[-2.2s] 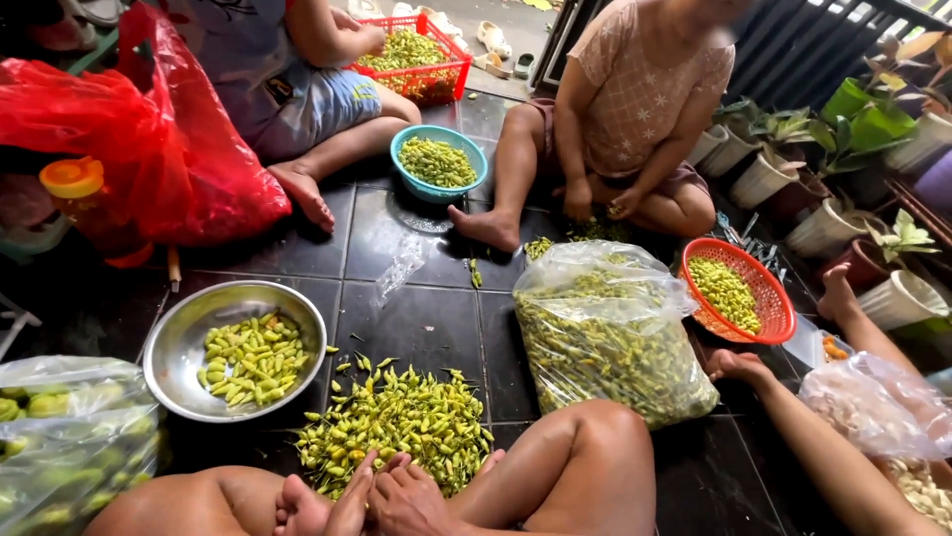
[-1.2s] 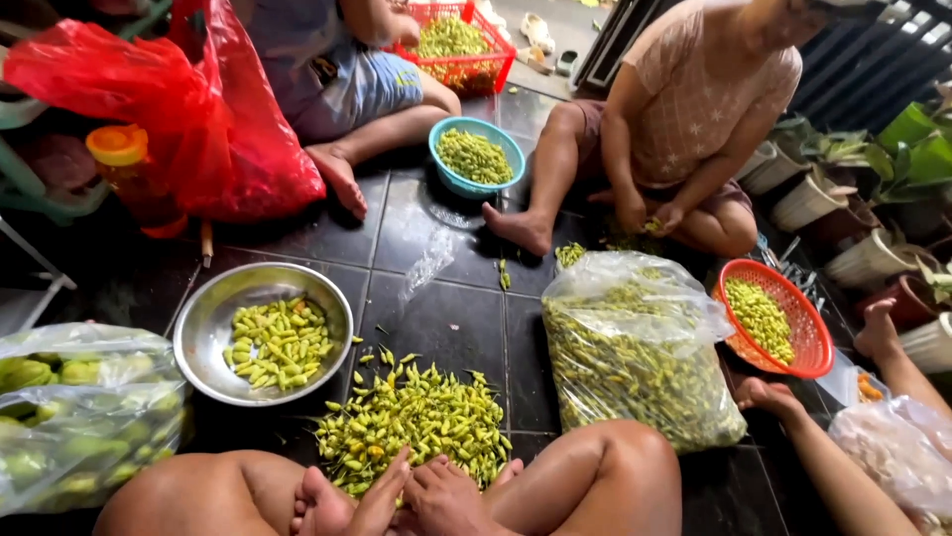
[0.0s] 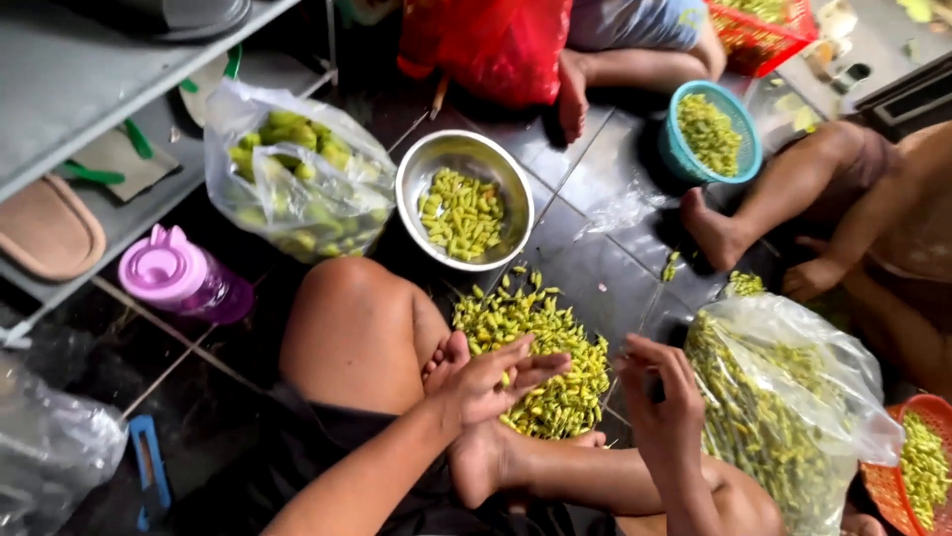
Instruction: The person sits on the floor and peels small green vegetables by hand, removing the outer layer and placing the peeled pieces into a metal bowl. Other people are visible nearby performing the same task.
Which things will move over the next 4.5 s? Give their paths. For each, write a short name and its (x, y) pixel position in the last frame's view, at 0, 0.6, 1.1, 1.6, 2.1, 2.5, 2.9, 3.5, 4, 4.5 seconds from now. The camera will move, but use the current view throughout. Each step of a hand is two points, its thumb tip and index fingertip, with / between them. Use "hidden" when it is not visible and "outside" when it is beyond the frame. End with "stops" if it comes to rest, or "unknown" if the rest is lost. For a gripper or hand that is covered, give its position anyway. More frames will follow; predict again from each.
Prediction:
left hand: (532, 344)/(548, 336) (510, 336)/(524, 339) (497, 330)/(514, 324) (500, 339)/(522, 334) (507, 341)/(525, 341) (505, 341)/(523, 342) (507, 342)/(523, 341) (510, 340)/(534, 338) (509, 335)/(542, 338) (497, 331)/(527, 327)
right hand: (612, 366)/(622, 341) (530, 341)/(521, 335) (545, 268)/(541, 259) (522, 302)/(527, 302) (513, 396)/(512, 388) (501, 388)/(503, 378) (497, 391)/(496, 383) (495, 411)/(488, 397) (548, 404)/(546, 385) (501, 398)/(495, 386)

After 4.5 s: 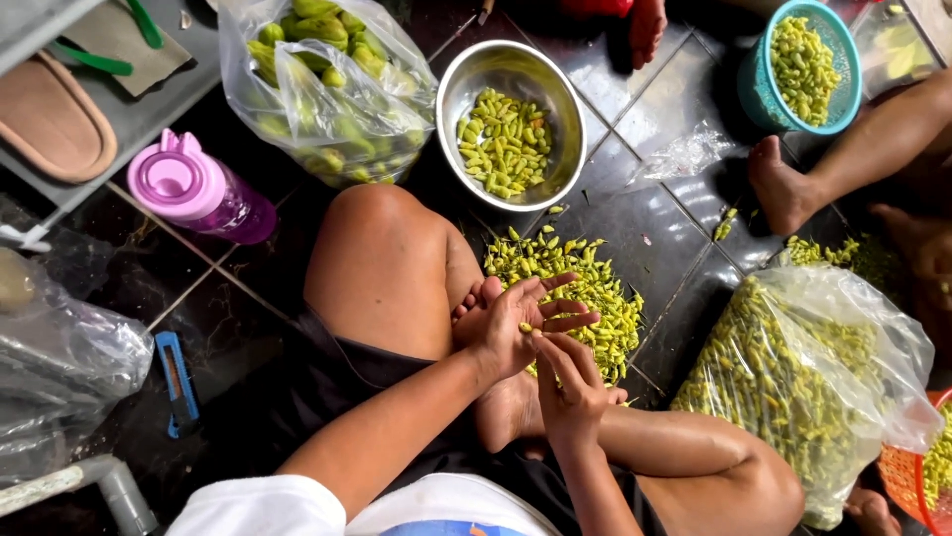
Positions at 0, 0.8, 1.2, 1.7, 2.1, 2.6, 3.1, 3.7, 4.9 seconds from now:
small green chili pepper: hidden hidden hidden hidden hidden (587, 299) (549, 317) (512, 319) (517, 328)
left hand: (540, 279)/(573, 278) (541, 279)/(576, 272) (541, 282)/(578, 274) (540, 245)/(559, 270) (518, 257)/(515, 247) (522, 263)/(521, 244) (528, 265)/(527, 251) (512, 254)/(547, 244) (521, 261)/(558, 254)
right hand: (540, 352)/(536, 340) (586, 365)/(592, 333) (526, 352)/(516, 322) (542, 308)/(542, 285) (601, 256)/(599, 246) (592, 308)/(593, 298) (562, 324)/(565, 323) (549, 355)/(539, 346) (530, 316)/(539, 319)

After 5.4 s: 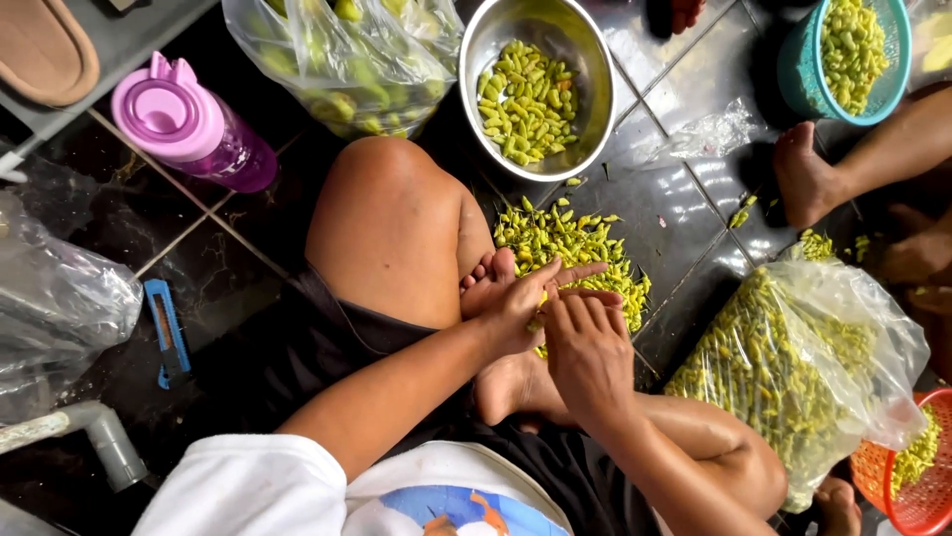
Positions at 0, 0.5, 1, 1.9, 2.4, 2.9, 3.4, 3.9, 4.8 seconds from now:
left hand: (563, 258)/(608, 264) (561, 259)/(592, 247) (535, 259)/(494, 254) (545, 271)/(528, 243) (554, 283)/(565, 253) (557, 276)/(575, 261) (543, 281)/(552, 255) (544, 277)/(569, 269) (557, 325)/(597, 332)
right hand: (549, 317)/(548, 314) (544, 324)/(551, 296) (536, 316)/(539, 297) (516, 205)/(534, 177) (558, 242)/(557, 236) (627, 302)/(630, 281) (574, 310)/(587, 296) (585, 327)/(605, 312) (661, 445)/(691, 443)

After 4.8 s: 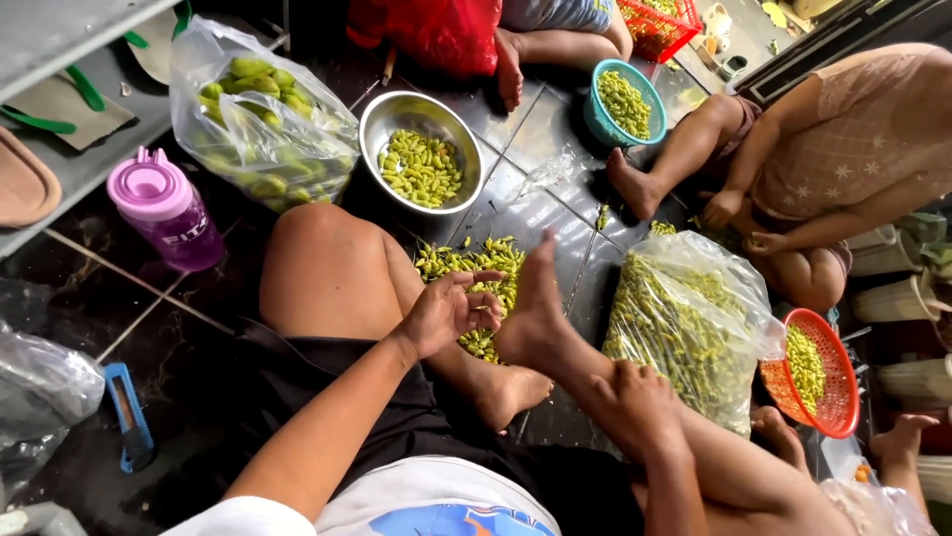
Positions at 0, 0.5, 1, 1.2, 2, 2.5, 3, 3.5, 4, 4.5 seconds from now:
left hand: (474, 279)/(505, 281) (457, 273)/(487, 271) (460, 273)/(478, 272) (464, 269)/(480, 269) (482, 274)/(503, 276) (486, 262)/(514, 264) (485, 257)/(512, 264) (478, 261)/(511, 269) (482, 272)/(518, 279) (476, 264)/(512, 270)
right hand: (595, 380)/(618, 376) (605, 326)/(626, 317) (555, 365)/(565, 364) (547, 363)/(562, 348) (632, 187)/(615, 210) (635, 202)/(624, 216) (634, 197)/(619, 215) (626, 194)/(609, 217) (625, 193)/(608, 215) (637, 194)/(621, 216)

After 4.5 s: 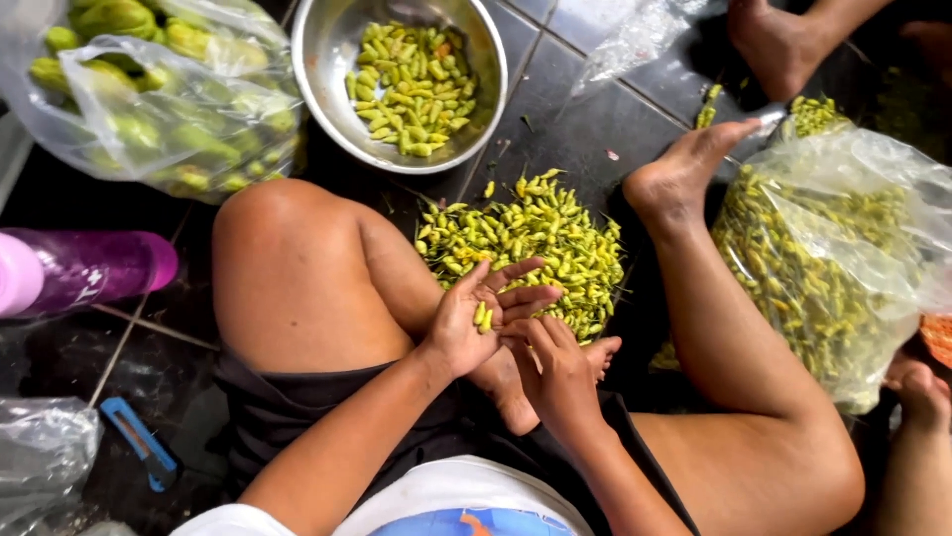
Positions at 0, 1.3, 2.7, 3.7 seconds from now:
small handful of green chili peppers: (482, 316) (474, 313) (457, 311) (461, 314)
left hand: (485, 258)/(540, 260) (471, 251)/(526, 246) (443, 247)/(499, 229) (456, 259)/(502, 252)
right hand: (770, 127)/(735, 134) (726, 130)/(712, 133) (738, 123)/(726, 104) (731, 114)/(698, 117)

